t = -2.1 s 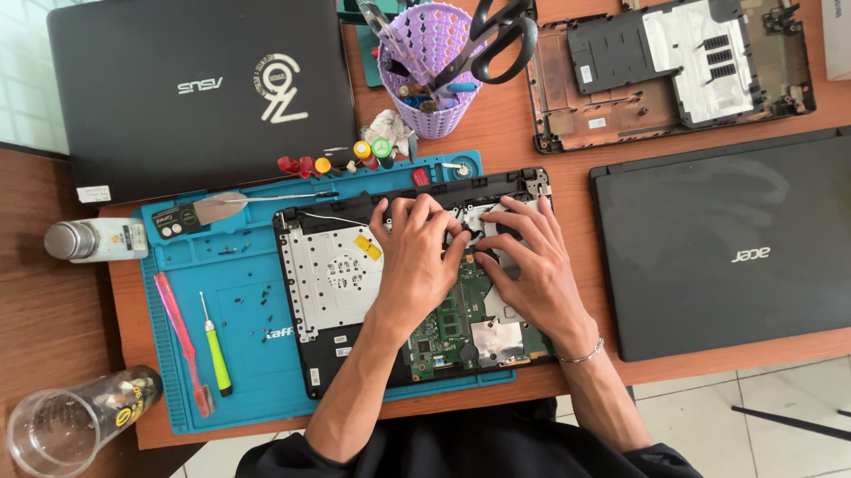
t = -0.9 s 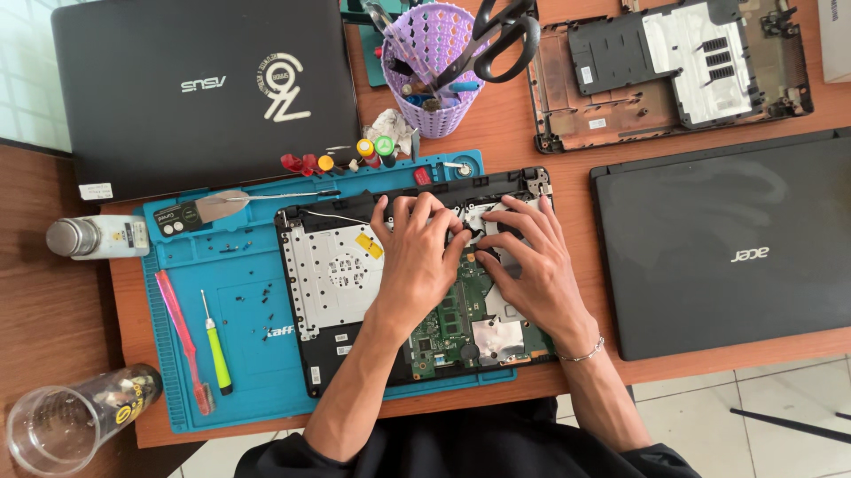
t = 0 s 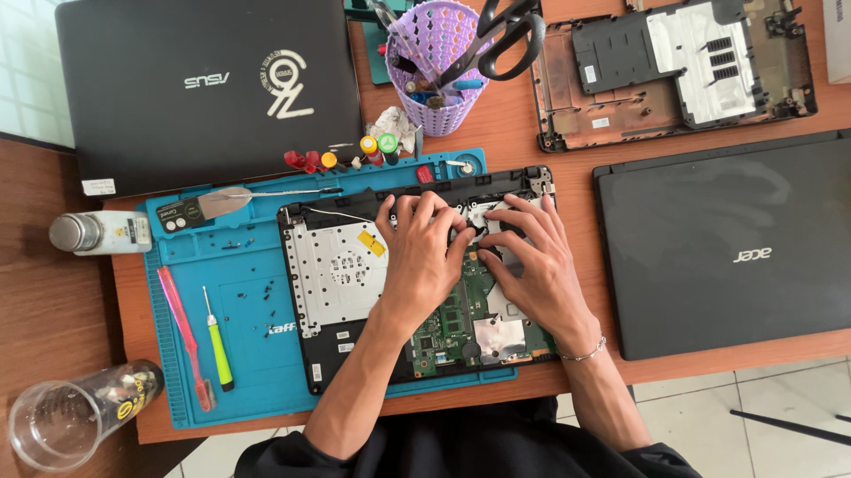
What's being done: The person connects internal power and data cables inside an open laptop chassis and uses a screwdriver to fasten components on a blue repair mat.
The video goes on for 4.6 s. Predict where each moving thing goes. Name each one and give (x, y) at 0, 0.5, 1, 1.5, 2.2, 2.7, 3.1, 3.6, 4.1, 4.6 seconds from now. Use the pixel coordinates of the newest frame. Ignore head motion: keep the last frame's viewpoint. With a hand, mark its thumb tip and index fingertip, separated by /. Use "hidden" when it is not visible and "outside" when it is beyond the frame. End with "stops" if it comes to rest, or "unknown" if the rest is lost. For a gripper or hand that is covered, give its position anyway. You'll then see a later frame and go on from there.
left hand: (472, 235)/(462, 233) (457, 225)/(448, 221) (452, 216)/(444, 217) (449, 216)/(441, 215) (455, 211)/(447, 210) (467, 218)/(461, 216) (458, 212)/(450, 213) (462, 221)/(464, 210) (459, 222)/(457, 220) (448, 224)/(445, 223)
right hand: (484, 255)/(487, 245) (484, 256)/(486, 246) (485, 256)/(487, 245) (496, 243)/(501, 221) (500, 204)/(502, 184) (524, 202)/(533, 172) (535, 197)/(539, 170) (548, 192)/(542, 170) (524, 205)/(518, 183) (497, 219)/(496, 197)

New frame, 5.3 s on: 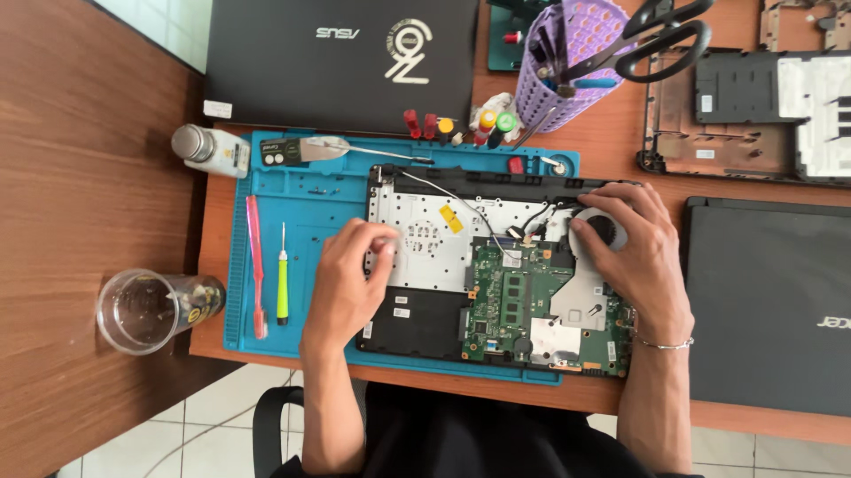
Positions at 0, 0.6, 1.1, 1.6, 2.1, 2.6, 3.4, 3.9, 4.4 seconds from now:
green-handled screwdriver: (282, 280) (282, 280) (282, 280) (282, 280) (282, 280) (282, 280) (282, 287) (298, 235) (325, 180)
left hand: (392, 245)/(390, 240) (373, 267)/(376, 250) (359, 265)/(366, 245) (359, 265)/(361, 246) (364, 264)/(371, 249) (359, 268)/(360, 254) (285, 293)/(273, 286) (293, 238)/(284, 236) (326, 178)/(314, 176)
right hand: (577, 223)/(585, 197) (593, 247)/(627, 188) (615, 269)/(668, 214) (611, 271)/(662, 213) (600, 270)/(654, 215) (590, 269)/(627, 225) (483, 261)/(486, 216) (402, 220)/(395, 182) (394, 214)/(384, 170)

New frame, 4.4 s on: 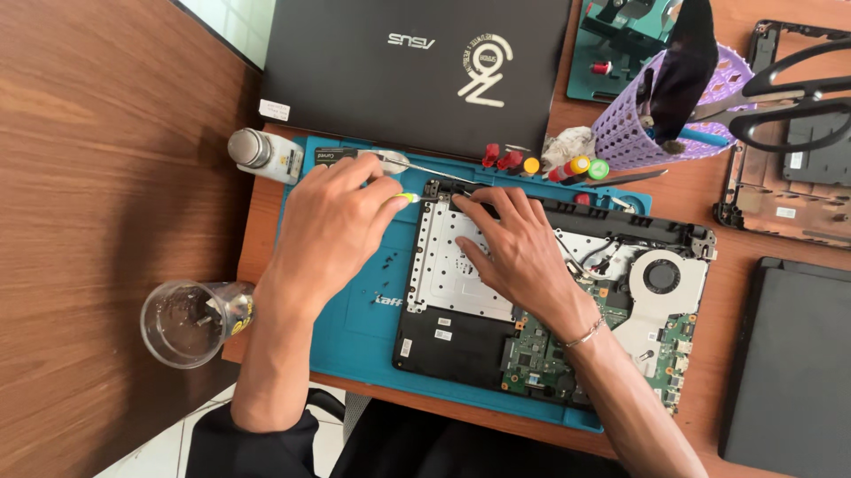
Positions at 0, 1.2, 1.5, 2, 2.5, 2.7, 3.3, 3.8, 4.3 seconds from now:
left hand: (404, 202)/(391, 198) (423, 190)/(430, 181) (427, 190)/(426, 188) (444, 185)/(442, 177) (433, 187)/(442, 173) (431, 187)/(438, 176) (425, 184)/(432, 174) (420, 187)/(425, 177) (439, 180)/(424, 181)

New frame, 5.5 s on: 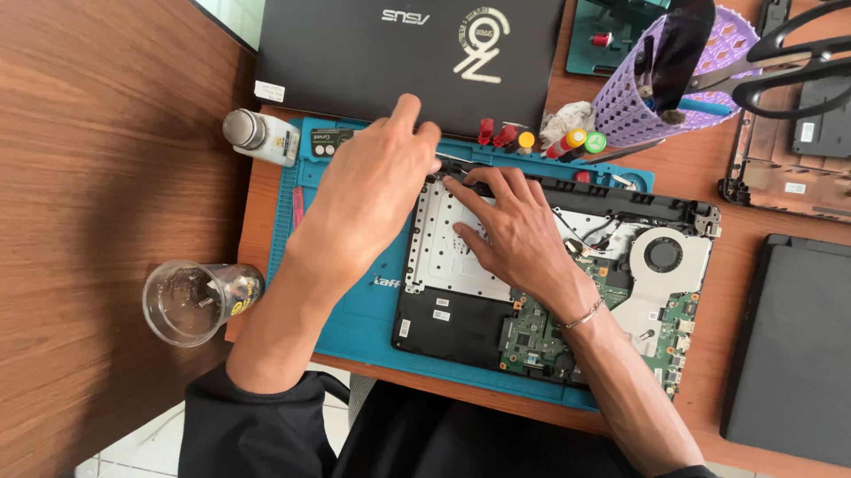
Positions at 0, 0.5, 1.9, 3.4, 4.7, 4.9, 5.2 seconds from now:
green-handled screwdriver: hidden hidden hidden (333, 313) (315, 298) (317, 294) (339, 279)
left hand: (430, 162)/(413, 155) (424, 173)/(415, 154) (418, 173)/(410, 165) (333, 320)/(323, 313) (318, 307)/(304, 306) (321, 304)/(307, 301) (338, 288)/(325, 284)
right hand: (458, 229)/(448, 181) (458, 229)/(448, 180) (460, 232)/(449, 181) (427, 263)/(414, 234) (412, 266)/(401, 237) (408, 263)/(396, 235) (396, 258)/(377, 229)

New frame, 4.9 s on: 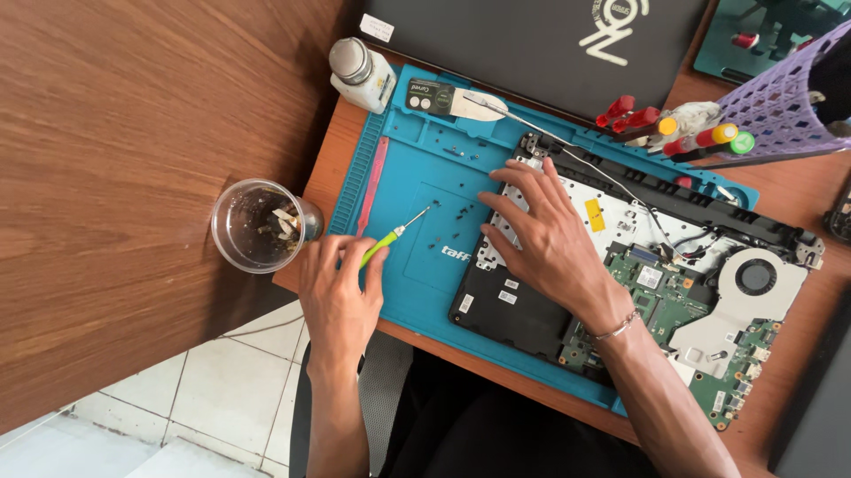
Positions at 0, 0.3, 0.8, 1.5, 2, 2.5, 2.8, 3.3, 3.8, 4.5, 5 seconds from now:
green-handled screwdriver: (384, 240) (411, 230) (428, 183) (379, 176) (424, 182) (374, 226) (330, 283) (333, 296) (360, 258) (406, 216) (434, 188)
pink toothbrush: (372, 190) (372, 190) (372, 190) (372, 190) (372, 190) (372, 190) (363, 213) (380, 242) (450, 225) outside outside
left hand: (385, 251)/(374, 244) (407, 239)/(397, 232) (427, 192)/(417, 181) (386, 176)/(375, 183) (426, 187)/(415, 188) (381, 238)/(367, 237) (343, 285)/(341, 283) (348, 294)/(345, 289) (364, 258)/(374, 240) (418, 212)/(421, 198) (446, 185)/(449, 172)
right hand: (485, 230)/(482, 198) (473, 223)/(465, 187) (475, 168)/(475, 153) (463, 152)/(461, 130) (470, 158)/(468, 137) (442, 181)/(429, 155) (403, 209)/(364, 200) (422, 210)/(399, 207) (495, 226)/(482, 209) (800, 106)/(841, 62) (822, 125)/outside

